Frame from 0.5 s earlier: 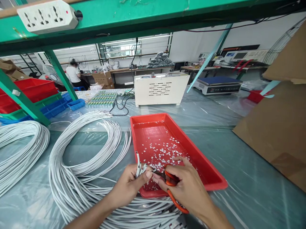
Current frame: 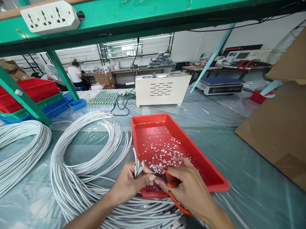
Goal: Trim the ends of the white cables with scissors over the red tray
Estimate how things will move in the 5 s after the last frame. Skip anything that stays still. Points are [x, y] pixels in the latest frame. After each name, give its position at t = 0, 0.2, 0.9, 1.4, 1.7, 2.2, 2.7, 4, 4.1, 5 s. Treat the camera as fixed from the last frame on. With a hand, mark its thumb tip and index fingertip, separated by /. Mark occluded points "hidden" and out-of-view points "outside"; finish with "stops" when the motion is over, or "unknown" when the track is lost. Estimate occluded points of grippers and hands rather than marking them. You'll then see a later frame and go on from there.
orange-handled scissors: [172, 183] [172, 183] [171, 183] [178, 184] [177, 185] [171, 187] [180, 190] [175, 175] [177, 173] [179, 181]
bunch of white cables: [139, 169] [136, 170] [140, 174] [140, 170] [141, 171] [144, 175] [144, 180] [145, 174] [143, 172] [150, 178]
left hand: [156, 177]/[155, 185] [157, 176]/[155, 181] [153, 176]/[154, 181] [155, 168]/[155, 178] [157, 173]/[157, 179] [159, 180]/[165, 184] [162, 194]/[165, 197] [159, 179]/[160, 190] [157, 175]/[159, 183] [165, 199]/[158, 186]
right hand: [157, 178]/[179, 186] [156, 178]/[179, 186] [156, 178]/[177, 188] [159, 174]/[174, 183] [159, 173]/[157, 175] [175, 183]/[166, 188] [167, 191]/[174, 198] [161, 173]/[165, 180] [162, 171]/[165, 178] [163, 166]/[166, 173]

